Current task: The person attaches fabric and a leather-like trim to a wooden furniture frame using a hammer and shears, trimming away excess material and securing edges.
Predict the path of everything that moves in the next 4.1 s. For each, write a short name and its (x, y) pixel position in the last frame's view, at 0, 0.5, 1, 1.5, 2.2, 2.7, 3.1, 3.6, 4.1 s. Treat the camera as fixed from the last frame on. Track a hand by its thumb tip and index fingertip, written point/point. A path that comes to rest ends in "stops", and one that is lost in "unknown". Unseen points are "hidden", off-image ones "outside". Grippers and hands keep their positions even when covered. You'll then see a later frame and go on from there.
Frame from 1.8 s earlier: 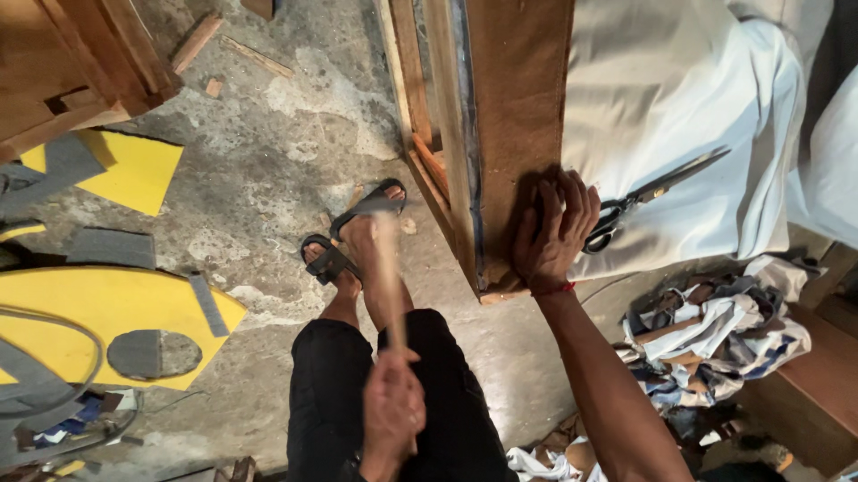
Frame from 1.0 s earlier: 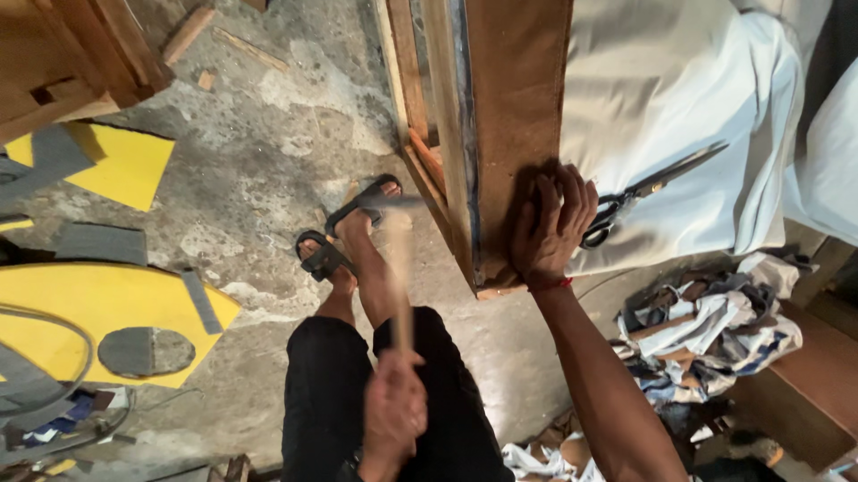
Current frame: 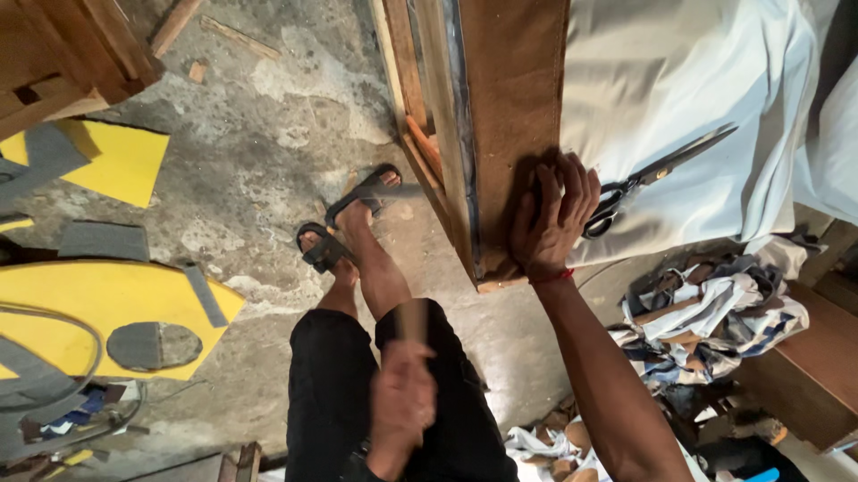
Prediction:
wooden-handled hammer: (409, 292) (370, 293) (364, 292) (380, 292) (285, 388) (401, 304) outside (562, 28) (562, 28)
black tailor's shears: (652, 174) (652, 174) (652, 174) (652, 174) (652, 174) (652, 174) (645, 170) (648, 158) outside
left hand: (406, 355)/(427, 364) (408, 363)/(423, 362) (398, 355)/(416, 355) (402, 348)/(419, 351) (317, 420)/(316, 420) (420, 376)/(405, 359) (570, 177)/(562, 135) (591, 163)/(588, 129) (594, 166)/(598, 129)
right hand: (530, 191)/(546, 164) (530, 192)/(545, 164) (531, 191)/(547, 163) (531, 190)/(545, 164) (525, 193)/(547, 164) (520, 191)/(541, 166) (630, 208)/(624, 179) (705, 172)/(703, 151) (706, 95)/(751, 48)

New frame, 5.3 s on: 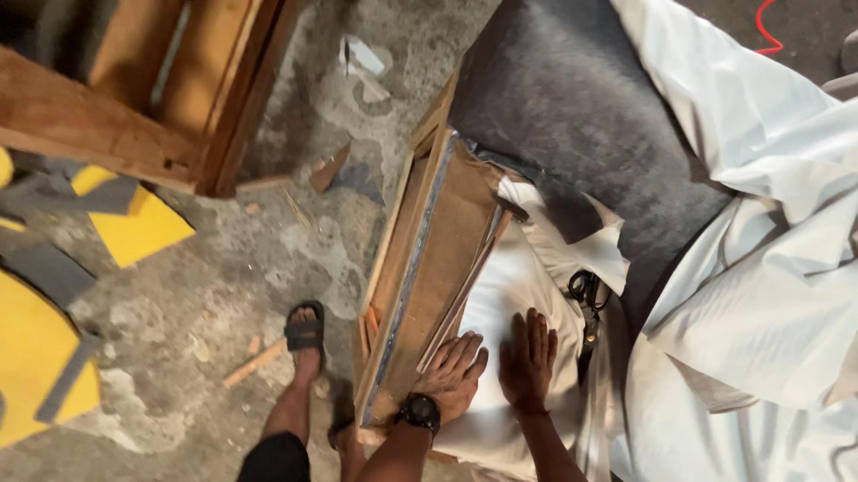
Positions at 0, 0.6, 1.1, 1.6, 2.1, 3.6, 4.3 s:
white upholstery fabric: (536, 301) (536, 301) (498, 302) (528, 335) (520, 328) (607, 380) (556, 326)
left hand: (475, 374)/(483, 347) (473, 382)/(486, 352) (476, 375)/(487, 353) (478, 377)/(490, 357) (480, 381)/(486, 359) (661, 355)/(692, 337) (494, 373)/(501, 354)
right hand: (504, 341)/(520, 312) (509, 312)/(523, 302) (490, 140)/(494, 145) (564, 359)/(585, 346) outside (555, 445)/(561, 427) (534, 427)/(540, 413)

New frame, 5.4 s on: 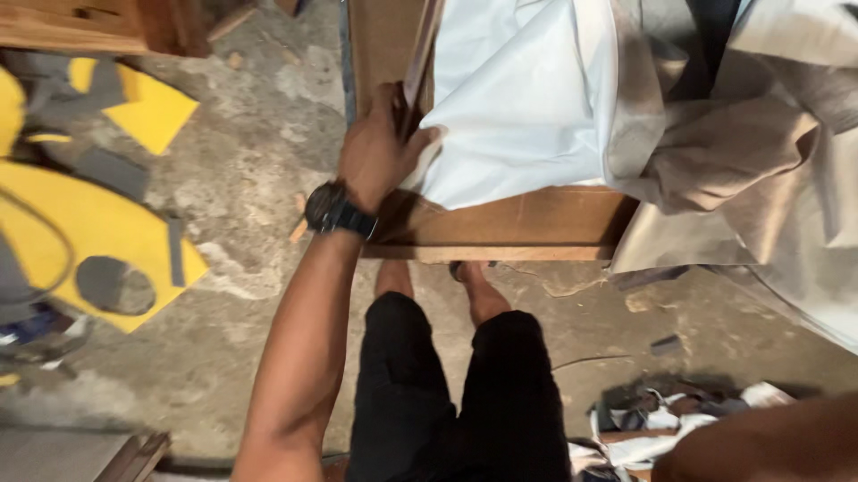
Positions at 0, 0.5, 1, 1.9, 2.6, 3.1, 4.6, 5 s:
wooden-handled hammer: (421, 56) (421, 56) outside (392, 274) (369, 287) (365, 318) hidden hidden
black tailor's shears: hidden (586, 233) (517, 124) stops
left hand: (429, 130)/(391, 90) (357, 209)/(350, 199) (381, 58)/(378, 57) (372, 354)/(366, 350) (351, 377)/(342, 372) (344, 397)/(339, 402) (392, 413)/(379, 404) (399, 433)/(389, 411)
right hand: (591, 210)/(593, 196) (615, 165)/(595, 165) (447, 197)/(431, 172) (528, 154)/(554, 98) (542, 137)/(563, 85) (539, 142)/(559, 90) (538, 148)/(557, 99) (529, 143)/(548, 100)

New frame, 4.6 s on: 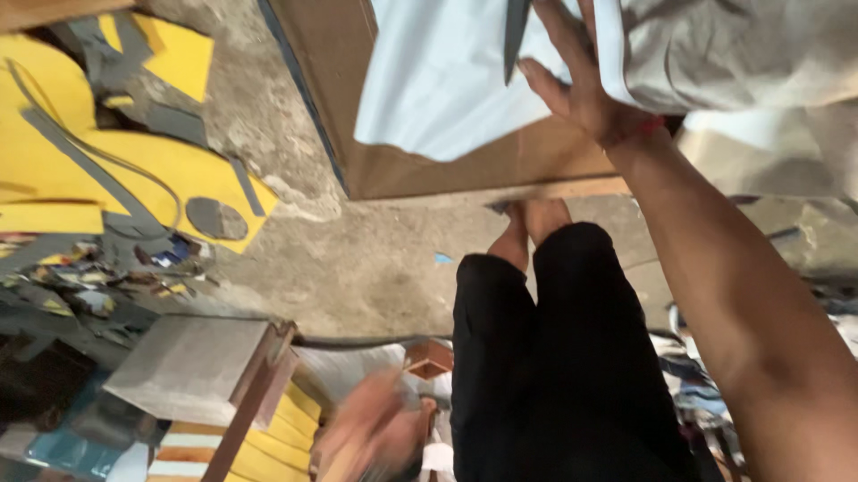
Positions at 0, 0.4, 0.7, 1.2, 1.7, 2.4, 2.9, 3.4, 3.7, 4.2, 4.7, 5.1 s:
wooden-handled hammer: hidden hidden (439, 333) (457, 348) (417, 322) (390, 322) (400, 262) outside stops
black tailor's shears: (515, 29) (515, 29) (515, 29) (515, 29) (515, 29) (515, 29) (515, 29) outside outside (331, 189) (345, 151) (339, 139)
left hand: (409, 354)/(399, 344) (417, 370)/(409, 349) (432, 335)/(422, 322) (441, 347)/(437, 347) (431, 354)/(423, 344) (421, 375)/(420, 368) (399, 335)/(404, 337) (367, 82)/(329, 35) (387, 144)/(365, 72) (304, 198)/(325, 181) (335, 156)/(345, 134) (336, 138)/(341, 115)
right hand: (529, 73)/(540, 3) (532, 56)/outside (536, 78)/(540, 34) (562, 42)/(541, 17) (534, 69)/(548, 4) (528, 90)/(546, 30) (535, 63)/(552, 2) outside (541, 51)/outside (422, 237)/(438, 212) (378, 198)/(408, 193) (375, 193)/(395, 188)

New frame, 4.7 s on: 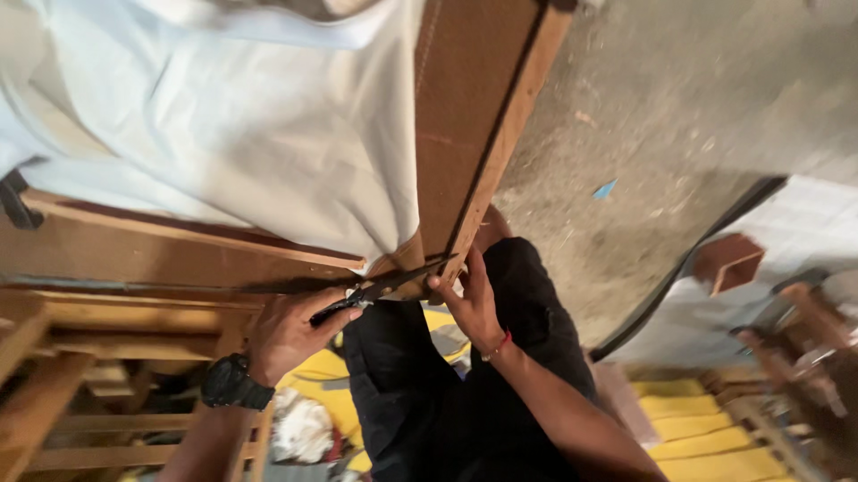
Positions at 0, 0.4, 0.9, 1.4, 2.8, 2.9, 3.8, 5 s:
black tailor's shears: (375, 288) (369, 287) (384, 282) (398, 280) (382, 267) (360, 265) (333, 271) (399, 264)
left hand: (357, 315)/(350, 291) (345, 305)/(337, 282) (344, 299)/(340, 279) (361, 296)/(362, 274) (402, 318)/(376, 303) (379, 311)/(361, 293) (342, 302)/(332, 290) (370, 288)/(347, 276)
right hand: (433, 280)/(455, 242) (429, 279)/(447, 247) (422, 274)/(437, 253) (421, 279)/(433, 263) (410, 271)/(458, 226) (420, 283)/(466, 232) (471, 268)/(488, 253) (357, 123)/(377, 57)

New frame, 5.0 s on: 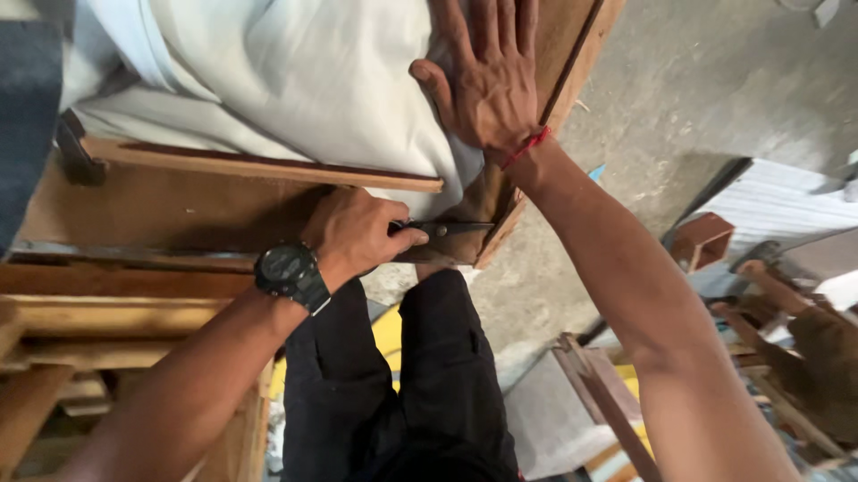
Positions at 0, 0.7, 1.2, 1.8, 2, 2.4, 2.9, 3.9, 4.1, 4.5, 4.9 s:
black tailor's shears: (429, 229) (426, 230) (498, 273) (453, 187) (501, 145) (493, 137) (445, 246) (434, 238) (442, 234) (434, 231) (444, 234)
small broken wood strip piece: (497, 234) (497, 234) (497, 234) (497, 234) (509, 235) (489, 256) (512, 210) (548, 133) stops
left hand: (427, 238)/(398, 229) (414, 249)/(404, 226) (496, 323)/(473, 297) (447, 228)/(424, 213) (493, 184)/(470, 173) (487, 175)/(464, 162) (441, 268)/(419, 260) (426, 254)/(404, 247) (429, 248)/(410, 244) (422, 249)/(400, 247) (428, 246)/(407, 246)
right hand: (416, 58)/outside (410, 55)/outside (413, 59)/outside (623, 158)/(631, 125) (518, 248)/(532, 210) (506, 276)/(514, 266) (528, 238)/(543, 216) (512, 225)/(525, 217) (513, 226)/(530, 217) (505, 224)/(521, 209) (506, 229)/(526, 213)

